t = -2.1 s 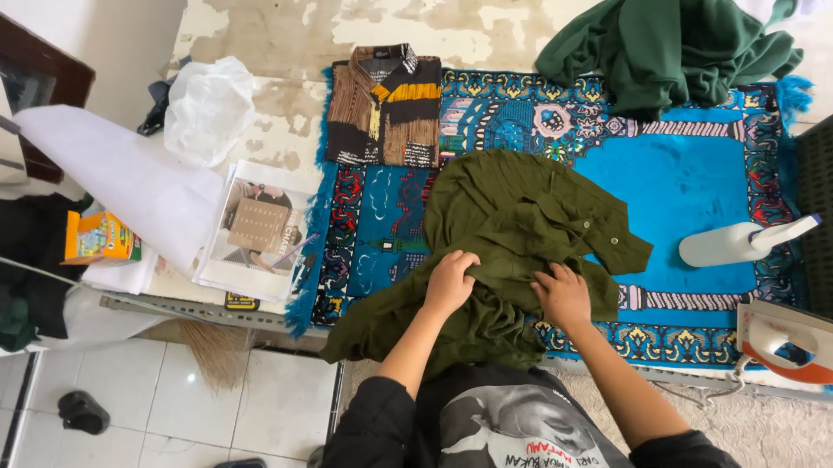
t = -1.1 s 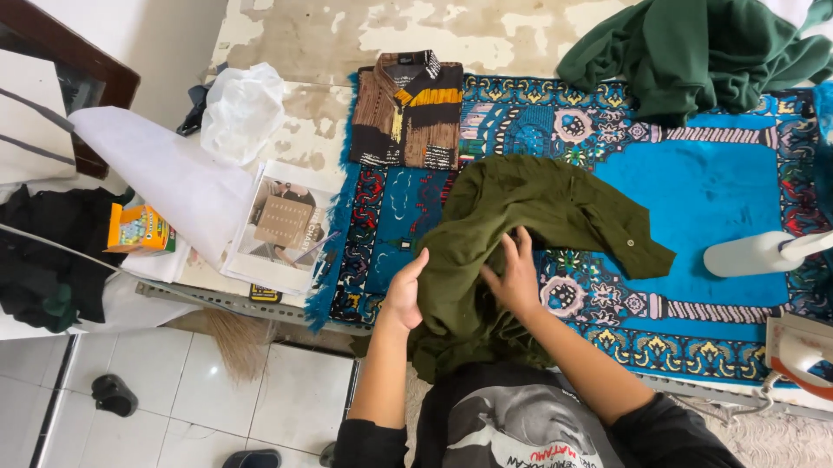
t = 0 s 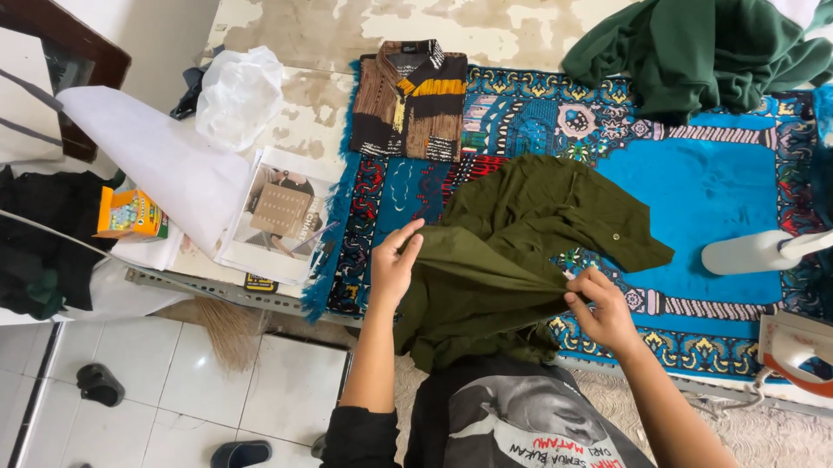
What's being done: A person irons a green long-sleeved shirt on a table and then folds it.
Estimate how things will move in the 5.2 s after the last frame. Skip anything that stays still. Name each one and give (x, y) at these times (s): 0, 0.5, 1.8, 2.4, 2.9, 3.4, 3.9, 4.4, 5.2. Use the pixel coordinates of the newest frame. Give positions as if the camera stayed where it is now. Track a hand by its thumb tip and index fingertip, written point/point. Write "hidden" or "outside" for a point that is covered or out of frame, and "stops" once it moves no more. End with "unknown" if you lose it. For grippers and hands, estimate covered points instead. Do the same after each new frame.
olive green long-sleeved shirt: (508, 254) (514, 243) (526, 263) (536, 259) (533, 254) (529, 258) (532, 260) (532, 266) (439, 341)
left hand: (420, 235)/(424, 219) (475, 324)/(482, 297) (414, 288)/(424, 303) (497, 331)/(505, 311) (483, 321)/(479, 291) (435, 292)/(434, 289) (429, 324)/(432, 318) (373, 347)/(369, 326) (334, 293)/(358, 280)
right hand: (566, 293)/(565, 295) (496, 312)/(493, 275) (646, 295)/(665, 300) (519, 322)/(507, 306) (505, 309)/(504, 293) (561, 279)/(546, 278) (598, 253)/(587, 249) (532, 293)/(541, 284) (627, 309)/(618, 304)

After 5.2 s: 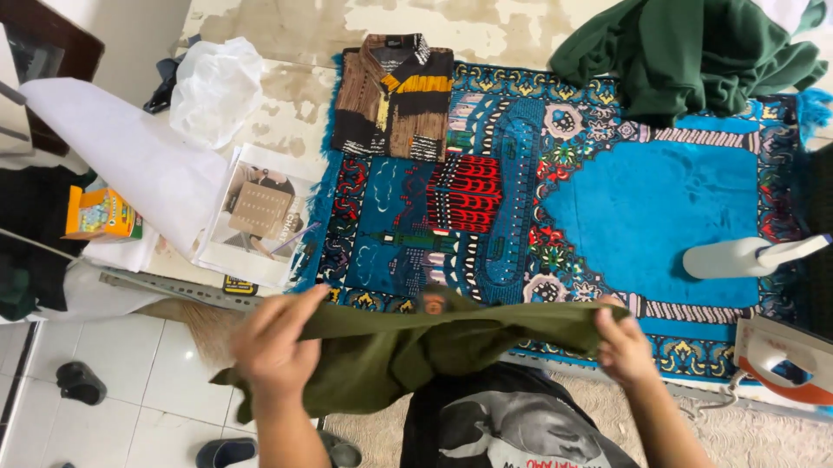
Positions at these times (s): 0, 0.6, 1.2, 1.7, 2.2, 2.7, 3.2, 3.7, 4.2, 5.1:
olive green long-sleeved shirt: (410, 348) (497, 284) (497, 277) (500, 270) (493, 273) (493, 266) (492, 271) (496, 273) stops
left hand: (297, 304)/(321, 291) (488, 216)/(487, 221) (493, 181)/(494, 179) (579, 239)/(592, 220) (574, 255)/(585, 237) (586, 243)/(576, 247) (563, 243)/(580, 238) (547, 243)/(575, 235) (541, 240)/(573, 234) (494, 189)/(500, 183)
right hand: (601, 313)/(593, 308) (650, 309)/(661, 304) (670, 308)/(677, 300) (664, 292)/(680, 276) (622, 287)/(631, 271) (632, 283)/(621, 275) (650, 304)/(639, 277) (646, 312)/(648, 281) (635, 297)/(652, 281) (615, 292)/(619, 262)

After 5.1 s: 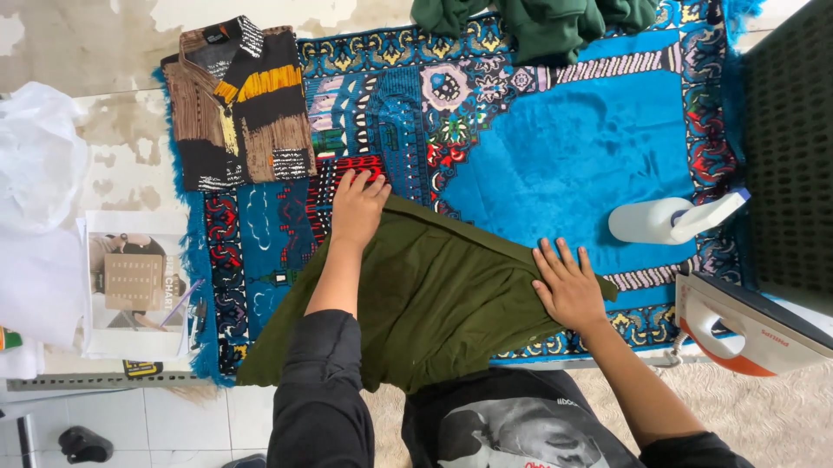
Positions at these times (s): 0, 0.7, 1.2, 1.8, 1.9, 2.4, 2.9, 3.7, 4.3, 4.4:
olive green long-sleeved shirt: (406, 292) (405, 290) (394, 295) (395, 297) (396, 296) (398, 291) (394, 286) (394, 281) (395, 287) (396, 287)
left hand: (382, 193)/(388, 184) (353, 212)/(358, 163) (523, 283)/(530, 249) (524, 280)/(521, 250) (528, 277)/(518, 249) (531, 282)/(539, 256) (524, 279)/(531, 250) (533, 276)/(549, 245) (534, 287)/(542, 257) (533, 287)/(540, 257)
right hand: (533, 281)/(532, 248) (533, 280)/(526, 250) (543, 293)/(562, 251) (567, 297)/(568, 273) (567, 295)/(569, 273) (567, 305)/(564, 279) (515, 297)/(538, 257) (522, 299)/(544, 260) (529, 307)/(580, 267) (535, 307)/(587, 271)

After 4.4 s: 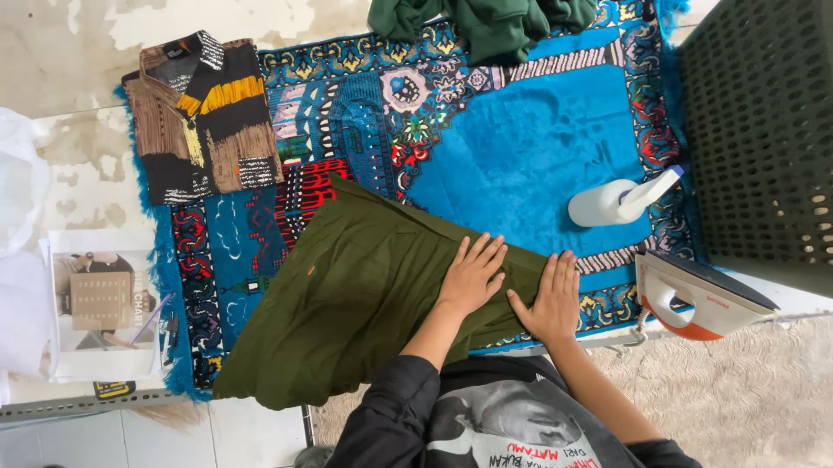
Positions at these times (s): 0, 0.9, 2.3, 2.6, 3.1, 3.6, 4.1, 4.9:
left hand: (504, 276)/(508, 246) (469, 229)/(459, 196) (378, 192)/(373, 192) (362, 187)/(346, 197) (348, 192)/(337, 194) (387, 197)/(360, 188) (429, 215)/(368, 182) (421, 207)/(377, 169)
right hand: (507, 295)/(553, 256) (513, 294)/(557, 256) (513, 291)/(556, 254) (512, 291)/(556, 254) (513, 290)/(557, 253) (514, 292)/(559, 256) (516, 288)/(517, 253) (481, 267)/(477, 235)

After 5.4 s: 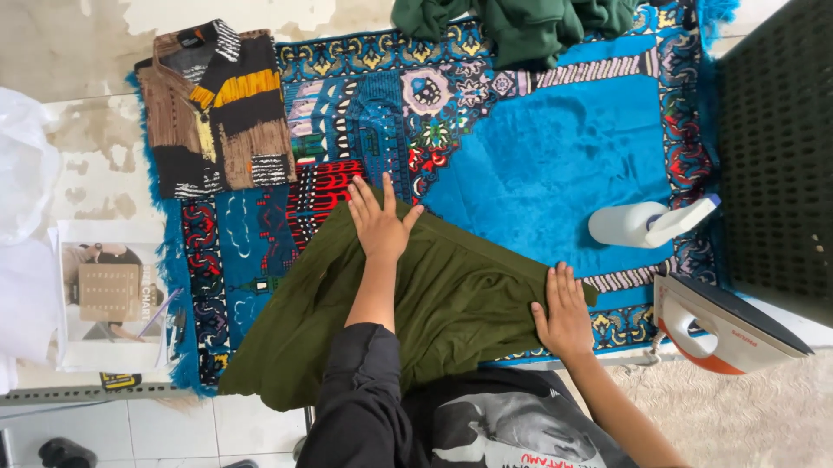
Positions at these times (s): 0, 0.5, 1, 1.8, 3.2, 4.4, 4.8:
olive green long-sleeved shirt: (393, 299) (387, 295) (388, 295) (384, 301) (376, 297) stops
white and orange clothes iron: (718, 326) (718, 326) (718, 326) (718, 326) (715, 326) (589, 296) (567, 280)
left hand: (421, 208)/(385, 175) (479, 236)/(488, 217) (534, 283)/(556, 266) (528, 286)/(555, 268) (548, 315)/(549, 273) (480, 252)/(482, 218) (459, 234)/(463, 212)
right hand: (533, 303)/(550, 268) (539, 311)/(568, 282) (568, 296)/(604, 278) (568, 298)/(569, 289) (694, 338)/(714, 345) (605, 300)/(614, 283) (578, 283)/(589, 264)

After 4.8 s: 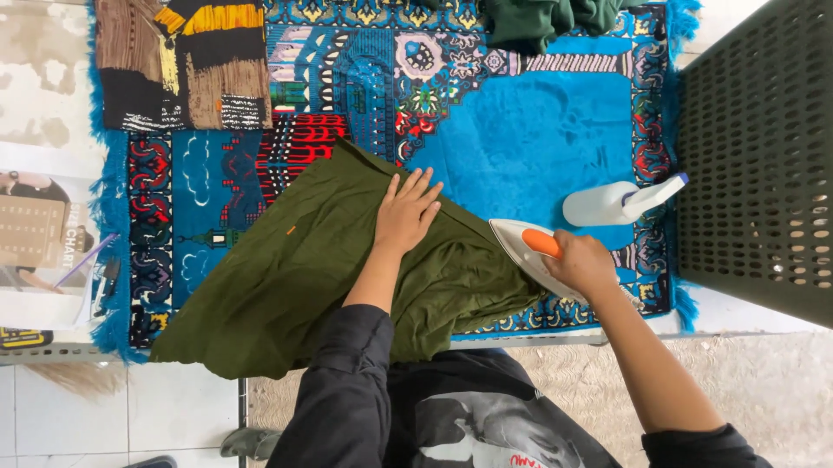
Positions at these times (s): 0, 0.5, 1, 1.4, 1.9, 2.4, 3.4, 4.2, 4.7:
white and orange clothes iron: (540, 255) (522, 237) (528, 241) (534, 241) (539, 244) (531, 244) (503, 233) (520, 242) (530, 248)
left hand: (439, 204)/(445, 183) (454, 212)/(439, 173) (464, 225)/(472, 208) (467, 219)/(480, 207) (465, 230)/(474, 219) (459, 229)/(465, 223) (442, 226)/(439, 204) (429, 229)/(425, 197) (429, 228)/(424, 195)
right hand: (547, 261)/(558, 245) (526, 239)/(533, 226) (531, 244)/(541, 231) (537, 243)/(546, 232) (542, 248)/(551, 237) (538, 248)/(543, 233) (506, 234)/(510, 218) (527, 248)/(528, 234) (540, 255)/(538, 244)

